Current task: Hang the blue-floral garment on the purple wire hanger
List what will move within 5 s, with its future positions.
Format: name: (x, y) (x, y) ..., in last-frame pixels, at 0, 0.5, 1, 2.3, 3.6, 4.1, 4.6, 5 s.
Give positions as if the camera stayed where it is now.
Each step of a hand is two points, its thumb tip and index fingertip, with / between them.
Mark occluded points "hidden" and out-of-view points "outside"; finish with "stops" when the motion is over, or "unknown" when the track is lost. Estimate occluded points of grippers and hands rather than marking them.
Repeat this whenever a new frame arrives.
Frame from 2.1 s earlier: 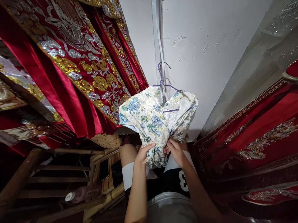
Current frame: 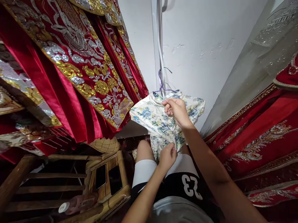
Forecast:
white blue-floral garment: (165, 123) (165, 127) (161, 124) (181, 170) (169, 128) (167, 128) (171, 122) (144, 158)
purple wire hanger: (163, 90) (163, 90) (163, 90) (163, 90) (163, 90) (163, 90) (158, 87) (125, 118)
left hand: (176, 150)/(175, 153) (166, 101)/(165, 105) (128, 121)/(129, 119) (170, 168)/(161, 167) (142, 102)/(146, 106) (140, 92)/(141, 98) (146, 96)/(144, 100) (126, 89)/(135, 104)
right hand: (165, 99)/(163, 105) (166, 105)/(165, 111) (166, 133)/(166, 138) (177, 170)/(177, 169) (194, 106)/(193, 95) unknown

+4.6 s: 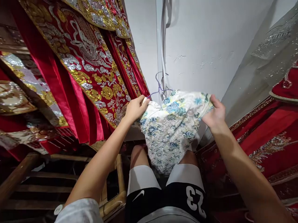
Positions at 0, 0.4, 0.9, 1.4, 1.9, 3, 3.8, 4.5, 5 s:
white blue-floral garment: (171, 127) (143, 162) (154, 129) (158, 132) (161, 131) (163, 130) (169, 129) (169, 144) (165, 159)
purple wire hanger: (159, 94) (127, 121) (173, 99) (163, 103) (168, 98) stops
left hand: (148, 100)/(146, 104) (130, 93)/(137, 108) unknown
right hand: (208, 97)/(197, 98) (171, 145)/(163, 128) (188, 119)/(190, 107) (182, 126)/(183, 112) (168, 149)/(179, 156) (175, 108)/(174, 112) (170, 121)/(172, 127) (174, 145)/(176, 157) (164, 143)/(157, 148)

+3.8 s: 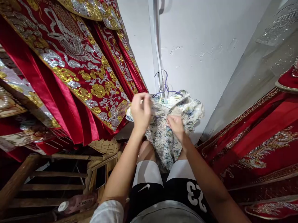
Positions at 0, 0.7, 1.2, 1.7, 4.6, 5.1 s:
white blue-floral garment: (166, 127) (167, 142) (162, 158) (161, 142) hidden hidden
left hand: (146, 97)/(148, 98) (142, 134)/(144, 137) (153, 135)/(161, 130) (152, 145)/(148, 153) unknown
right hand: (167, 118)/(170, 124) (172, 143)/(174, 155) (160, 142)/(154, 146) (164, 109)/(165, 111) outside/(163, 185) (182, 141)/(179, 152)

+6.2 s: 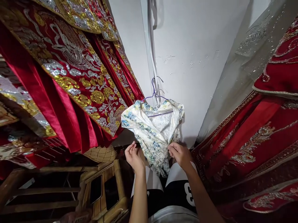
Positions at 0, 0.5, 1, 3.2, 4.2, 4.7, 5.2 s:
white blue-floral garment: (155, 133) (160, 127) (158, 129) (167, 152) (159, 138) (161, 137) (165, 132)
purple wire hanger: (156, 100) (156, 100) (156, 100) (156, 100) (156, 100) (164, 105) (158, 97)
left hand: (138, 146)/(136, 144) (162, 153)/(164, 155) (170, 150)/(169, 149) (160, 147)/(165, 139) (136, 137)/(132, 139) (142, 109)/(143, 108) unknown
right hand: (167, 146)/(170, 152) (161, 136)/(164, 142) (163, 105)/(163, 108) unknown

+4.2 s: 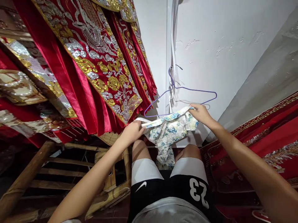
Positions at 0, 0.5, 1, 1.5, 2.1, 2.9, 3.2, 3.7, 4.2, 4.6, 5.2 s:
white blue-floral garment: (169, 133) (171, 132) (176, 127) (170, 127) (167, 147) (146, 146) (171, 121) (165, 125) (166, 125) (165, 126) (167, 127)
purple wire hanger: (177, 97) (180, 98) (173, 90) (171, 89) (138, 112) (158, 122) (194, 85) (178, 92) stops
left hand: (146, 128)/(142, 130) (155, 101)/(156, 100) unknown
right hand: (189, 110)/(189, 113) (195, 114)/(191, 106) (202, 101)/(204, 107) (205, 107)/(191, 109) (194, 134)/(174, 139) (187, 130)/(189, 125) (204, 112)/(209, 110) (172, 142)/(169, 135) (177, 145)/(181, 145) (172, 149)/(175, 155) (179, 148)/(180, 150)

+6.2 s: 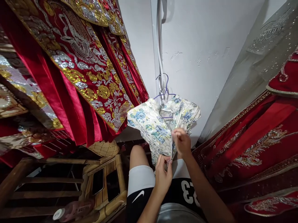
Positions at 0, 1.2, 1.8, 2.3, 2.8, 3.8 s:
white blue-floral garment: (163, 127) (164, 132) (171, 127) (170, 156) (173, 161) (165, 133)
left hand: (170, 160)/(171, 162) (151, 95)/(154, 99) (139, 126)/(140, 122) (154, 138)/(155, 142) (170, 147)/(173, 146) (144, 122)/(140, 126)
right hand: (172, 133)/(171, 135) (164, 120)/(160, 120) (170, 133)/(169, 137) (181, 144)/(181, 151) (174, 156)/(176, 152) (180, 113)/(186, 117)

